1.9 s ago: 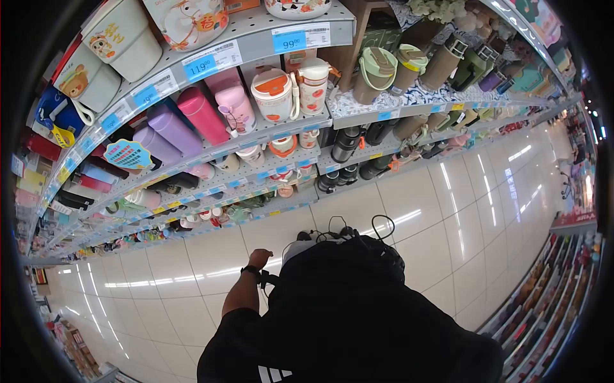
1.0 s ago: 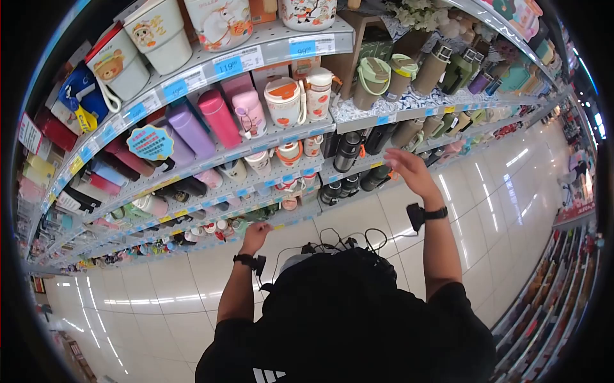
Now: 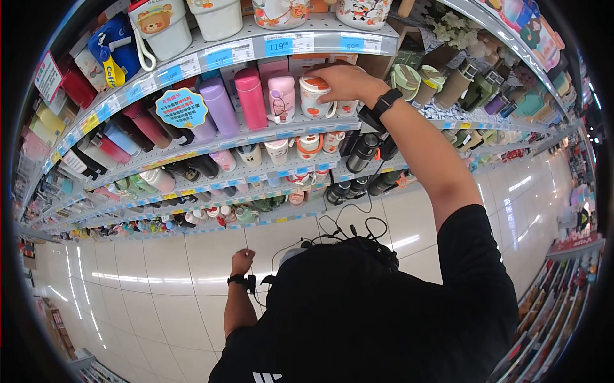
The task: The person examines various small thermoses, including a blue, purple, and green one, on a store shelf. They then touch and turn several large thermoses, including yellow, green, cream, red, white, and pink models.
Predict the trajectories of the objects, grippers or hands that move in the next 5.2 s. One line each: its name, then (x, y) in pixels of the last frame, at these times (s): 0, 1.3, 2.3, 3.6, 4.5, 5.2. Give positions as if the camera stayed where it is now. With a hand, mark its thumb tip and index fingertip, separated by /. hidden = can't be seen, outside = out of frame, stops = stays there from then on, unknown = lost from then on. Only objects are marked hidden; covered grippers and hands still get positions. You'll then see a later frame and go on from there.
left hand: (254, 253)/(252, 253) (257, 279)/(260, 275) (265, 281)/(268, 282) (316, 285)/(314, 286) (404, 256)/(400, 256) (438, 239)/(433, 240)
right hand: (321, 101)/(309, 76) (281, 95)/(293, 79) (393, 220)/(393, 213) (421, 325)/(416, 325) (420, 346)/(416, 345) (460, 327)/(456, 327)

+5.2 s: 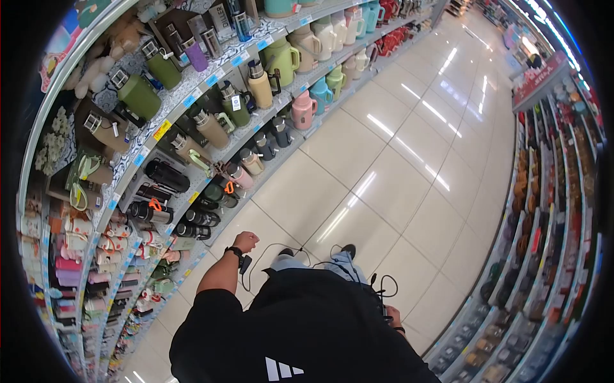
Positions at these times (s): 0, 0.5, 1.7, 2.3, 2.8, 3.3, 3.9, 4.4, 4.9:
left hand: (258, 238)/(257, 240) (332, 115)/(332, 110) outside outside (520, 23)/(517, 13) (526, 33)/(523, 19) (397, 44)/(381, 28) (268, 135)/(267, 138) (265, 78)/(262, 79)
right hand: (387, 305)/(384, 305) (474, 203)/(472, 201) (525, 25)/(516, 5) (500, 3)/outside (502, 3)/outside (506, 2)/outside outside (382, 20)/(375, 22) (302, 18)/(297, 22)

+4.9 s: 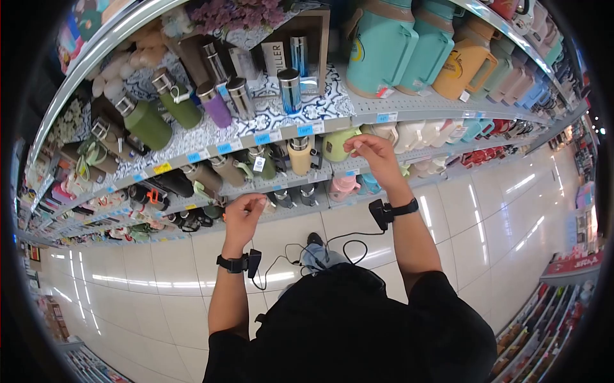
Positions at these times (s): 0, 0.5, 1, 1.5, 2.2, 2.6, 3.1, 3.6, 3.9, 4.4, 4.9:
small blue metallic thermos: (290, 92) (290, 92) (289, 92) (292, 95) (301, 99) (309, 95) stops
left hand: (262, 201)/(262, 197) (284, 113)/(275, 99) (297, 108)/(284, 93) (287, 102)/(288, 97) (294, 106)/(290, 94) (296, 110)/(295, 98) (300, 111)/(298, 96) (310, 120)/(297, 97) stops
right hand: (357, 143)/(348, 144) (317, 100)/(310, 95) (301, 101)/(299, 89) (303, 102)/(300, 91) (303, 102)/(298, 93) (317, 88)/(302, 91) (311, 95)/(309, 84) (318, 88)/(307, 84) (313, 97)/(309, 86) (316, 110)/(314, 91) (316, 114)/(313, 94)

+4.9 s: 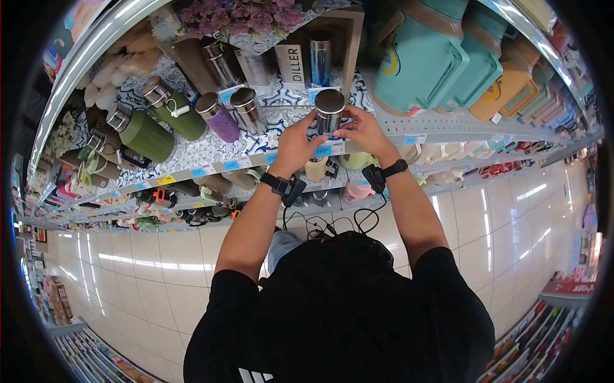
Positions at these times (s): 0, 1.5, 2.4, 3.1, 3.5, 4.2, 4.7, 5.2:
small silver metallic thermos: (248, 111) (250, 110) (268, 114) stops
left hand: (324, 140)/(315, 113) (260, 132)/(242, 119) (271, 133)/(271, 117) (261, 126)/(266, 118) (261, 130)/(267, 120) (262, 129)/(263, 116) stops
right hand: (336, 134)/(334, 108) (278, 134)/(271, 106) (282, 133)/(279, 103) (281, 122)/(279, 105) (281, 122)/(279, 104) (282, 124)/(281, 104) stops

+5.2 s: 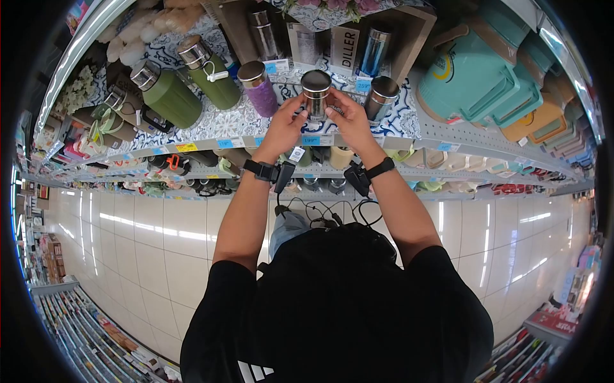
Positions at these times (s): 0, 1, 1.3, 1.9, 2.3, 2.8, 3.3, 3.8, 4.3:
small purple thermos: (259, 90) (259, 90) (259, 90) (262, 90) (258, 92) (262, 95) (267, 95) stops
left hand: (306, 111)/(307, 95) (261, 176)/(262, 174) (243, 153)/(243, 147) (262, 114)/(251, 86) (257, 109)/(263, 89) (260, 113)/(265, 93) (265, 127)/(268, 100) (263, 129)/(265, 97) (264, 120)/(265, 95)
right hand: (326, 112)/(326, 89) (334, 130)/(328, 127) (322, 141)/(319, 137) (276, 122)/(281, 96) (272, 111)/(277, 93) (265, 116)/(276, 94) (269, 118)/(276, 94) (268, 122)/(271, 102) (269, 115)/(273, 99)

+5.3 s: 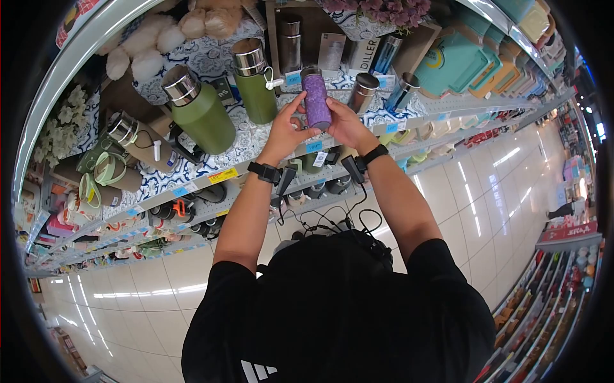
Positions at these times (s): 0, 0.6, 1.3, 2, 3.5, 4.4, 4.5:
small purple thermos: (316, 100) (318, 100) (326, 112) (329, 116) (319, 104) stops
left hand: (319, 136)/(307, 94) (320, 137)/(306, 93) (305, 115)/(308, 102) (304, 113)/(313, 110) (324, 131)/(313, 108) stops
right hand: (329, 99)/(312, 95) (335, 95)/(313, 99) (342, 104)/(315, 106) (342, 105)/(316, 110) (333, 105)/(324, 94) (328, 116)/(329, 97) (327, 116)/(329, 98)

